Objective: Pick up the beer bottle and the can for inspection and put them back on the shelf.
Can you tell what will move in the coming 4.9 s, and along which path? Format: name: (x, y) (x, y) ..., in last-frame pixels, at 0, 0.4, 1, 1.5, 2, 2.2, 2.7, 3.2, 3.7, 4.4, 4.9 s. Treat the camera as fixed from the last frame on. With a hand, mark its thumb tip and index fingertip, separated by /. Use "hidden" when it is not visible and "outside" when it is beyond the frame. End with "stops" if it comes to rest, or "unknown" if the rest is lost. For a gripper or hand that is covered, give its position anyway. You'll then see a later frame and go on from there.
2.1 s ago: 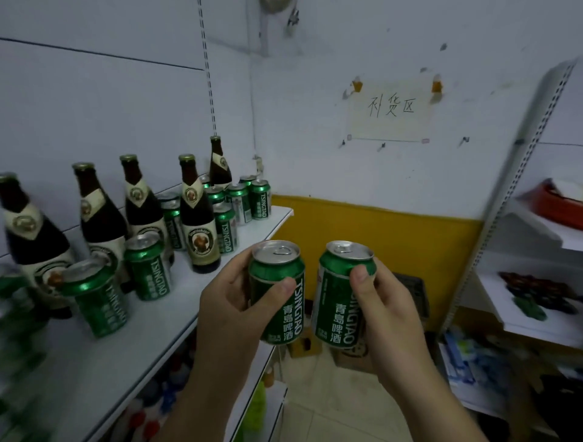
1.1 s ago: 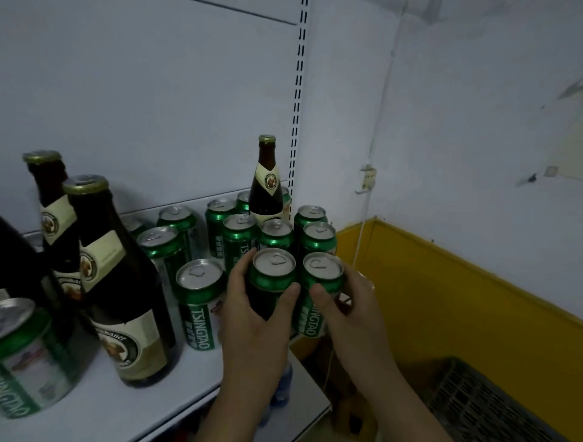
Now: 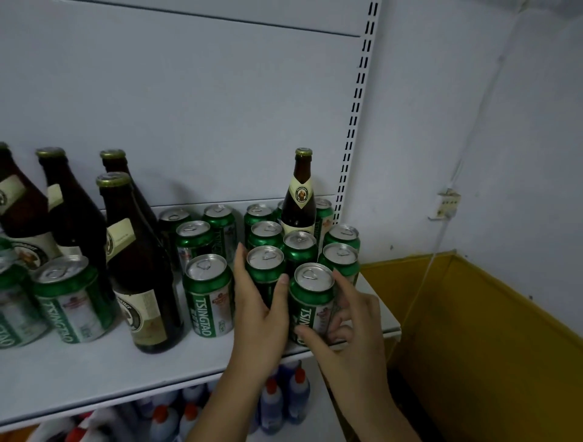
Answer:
green Tsingtao beer can: (312, 303) (308, 297) (304, 292) (295, 293) (295, 293) (295, 293) (295, 293) (295, 293) (295, 293) hidden hidden
brown Franziskaner beer bottle: (141, 269) (141, 269) (141, 269) (141, 269) (141, 269) (141, 269) (142, 272) (128, 249) outside hidden hidden
brown Franziskaner beer bottle: (299, 205) (299, 205) (299, 205) (299, 205) (299, 205) (299, 205) (301, 210) (310, 185) (262, 110) hidden hidden
left hand: (283, 273)/(241, 238) (268, 287)/(238, 245) (310, 309)/(260, 251) (299, 301)/(248, 248) (326, 309)/(276, 239) (330, 319)/(281, 231) (153, 201)/(143, 202) (122, 174)/(129, 194) outside unknown
right hand: (298, 333)/(335, 271) (304, 329)/(332, 290) (309, 326)/(314, 319) (299, 329)/(306, 320) (318, 328)/(313, 300) (343, 299)/(339, 263) (291, 163)/(300, 165) (303, 126)/(299, 140) outside unknown

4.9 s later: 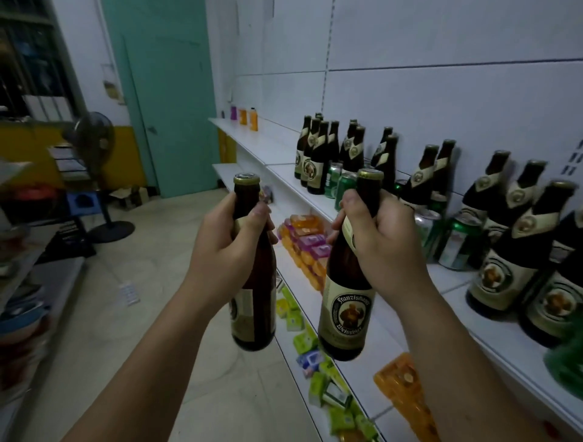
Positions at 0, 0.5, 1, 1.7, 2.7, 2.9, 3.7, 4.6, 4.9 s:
brown Franziskaner beer bottle: (252, 266) (241, 197) (235, 166) (254, 137) (295, 140) (297, 140) (305, 143) (313, 142) (313, 142)
brown Franziskaner beer bottle: (352, 272) (287, 206) (267, 173) (269, 145) (282, 137) (285, 139) (292, 143) stops
left hand: (261, 205)/(266, 217) (244, 162)/(248, 169) (237, 141)/(242, 147) (258, 118)/(261, 122) (299, 121)/(302, 123) (301, 119)/(305, 124) (294, 147)/(301, 133) (293, 143)/(299, 134) (280, 133)/(287, 125)
right hand: (351, 191)/(342, 217) (282, 162)/(279, 174) (264, 141)/(263, 151) (273, 120)/(271, 126) (285, 117)/(286, 122) (288, 118)/(289, 123) (285, 145)/(295, 125) (287, 145)/(298, 127) (285, 142)/(298, 129)

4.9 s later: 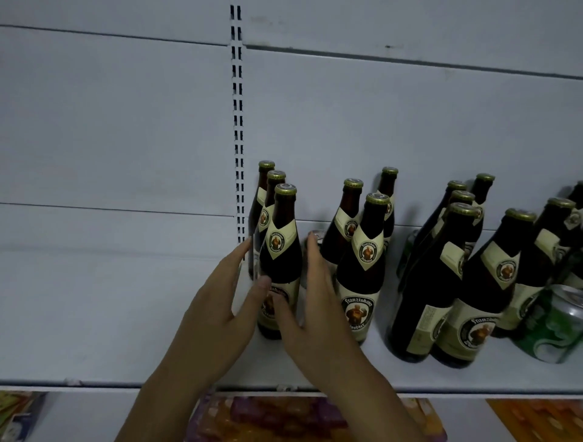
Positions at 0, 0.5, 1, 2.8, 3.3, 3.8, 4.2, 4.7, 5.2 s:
green Tsingtao beer can: (314, 248) (314, 248) (314, 248) (314, 248) (327, 206) (341, 157) (380, 70) (564, 148) outside
left hand: (268, 275)/(258, 233) (292, 360)/(257, 259) (361, 394)/(311, 266) unknown
right hand: (276, 289)/(312, 233) (303, 371)/(333, 283) (371, 411)/(388, 302) (384, 178)/(380, 184) (399, 181)/(395, 188) (393, 147)/(384, 153) (412, 80)/(393, 85) outside outside

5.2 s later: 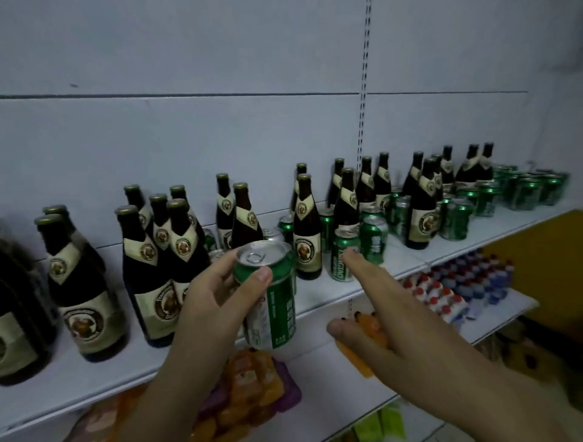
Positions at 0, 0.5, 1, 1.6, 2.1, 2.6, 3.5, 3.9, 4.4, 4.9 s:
green Tsingtao beer can: (266, 295) (251, 307) (257, 301) (348, 244) (556, 240) outside (537, 193) (519, 194) (514, 192) (512, 189)
green and silver Snow beer can: (280, 272) (280, 272) (290, 269) (409, 243) outside outside outside outside (572, 185) (566, 186)
left hand: (271, 276)/(275, 251) (255, 286)/(257, 268) (258, 282)/(260, 264) (346, 216)/(352, 215) (579, 217)/(555, 207) outside (552, 184)/(538, 176) (530, 185)/(515, 178) (518, 198)/(514, 176) (519, 193)/(512, 175)
right hand: (336, 333)/(340, 243) (276, 277)/(285, 238) (274, 279)/(283, 247) (405, 240)/(413, 214) outside outside outside outside/(581, 171) (581, 188)/(567, 172) (570, 190)/(562, 173)

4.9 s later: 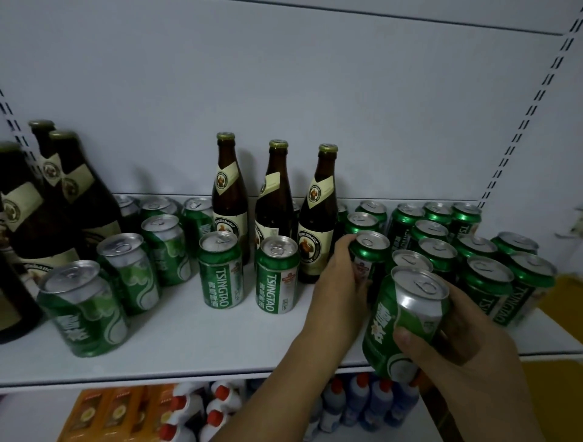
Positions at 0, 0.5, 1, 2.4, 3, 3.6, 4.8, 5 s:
green and silver Snow beer can: (404, 324) (334, 306) (243, 328) (144, 305) stops
green Tsingtao beer can: (221, 270) (221, 270) (221, 270) (221, 270) (221, 269) (252, 286) (350, 318) (347, 313)
green Tsingtao beer can: (277, 274) (277, 274) (277, 274) (277, 274) (278, 274) (304, 285) (361, 278) (362, 278)
left hand: (371, 280)/(365, 234) (268, 316)/(278, 312) (207, 315)/(214, 302) (225, 320)/(204, 275) (245, 286)/(193, 239) (274, 308)/(248, 267) (376, 345)/(347, 275) (370, 338)/(342, 275)
right hand: (398, 345)/(413, 280) (336, 318)/(343, 268) (236, 342)/(256, 276) (245, 325)/(250, 274) (257, 300)/(286, 243) (285, 312)/(307, 258) (383, 303)/(370, 251) (379, 310)/(369, 264)

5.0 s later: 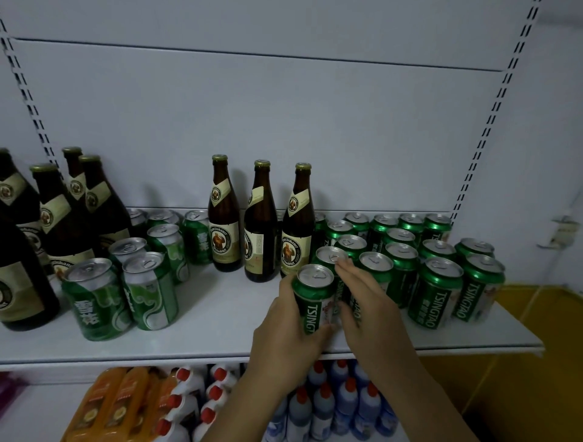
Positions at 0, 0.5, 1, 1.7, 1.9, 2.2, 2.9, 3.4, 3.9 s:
green Tsingtao beer can: (314, 302) (292, 281) (291, 284) (291, 284) (291, 284) (291, 284) hidden hidden hidden
brown Franziskaner beer bottle: (261, 223) (261, 223) (260, 225) (257, 220) (242, 170) (85, 108) hidden hidden outside
brown Franziskaner beer bottle: (298, 225) (298, 225) (298, 222) (306, 206) (299, 155) (210, 113) outside outside outside
left hand: (335, 325)/(311, 270) (315, 304)/(287, 257) (268, 202)/(249, 189) (278, 201)/(267, 201) (264, 140)/(251, 141) (124, 53)/(102, 49) unknown
right hand: (347, 304)/(337, 262) (343, 297)/(335, 264) (281, 192)/(296, 186) (289, 198)/(298, 191) (280, 137)/(289, 126) (184, 65)/(190, 56) unknown

